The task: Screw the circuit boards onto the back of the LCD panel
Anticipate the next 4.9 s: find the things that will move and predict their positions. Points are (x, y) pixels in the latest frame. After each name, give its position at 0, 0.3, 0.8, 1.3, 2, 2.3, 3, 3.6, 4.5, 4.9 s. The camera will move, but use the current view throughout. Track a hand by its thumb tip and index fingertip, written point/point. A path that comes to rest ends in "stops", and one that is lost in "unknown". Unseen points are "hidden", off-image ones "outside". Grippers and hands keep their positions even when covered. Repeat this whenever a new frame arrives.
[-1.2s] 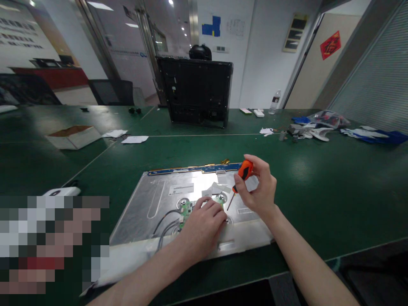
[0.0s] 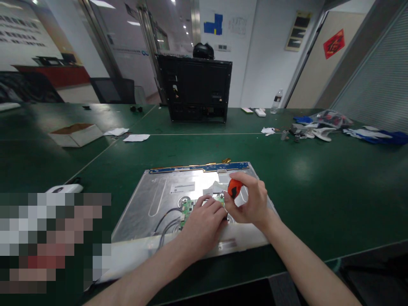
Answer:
right hand: (227, 193)/(229, 180) (224, 195)/(229, 182) (229, 197)/(227, 182) (227, 199)/(223, 179) (225, 198)/(222, 181) (231, 194)/(225, 180) (237, 186)/(224, 172) (226, 189)/(231, 179) (226, 193)/(225, 181) (234, 192)/(226, 177)

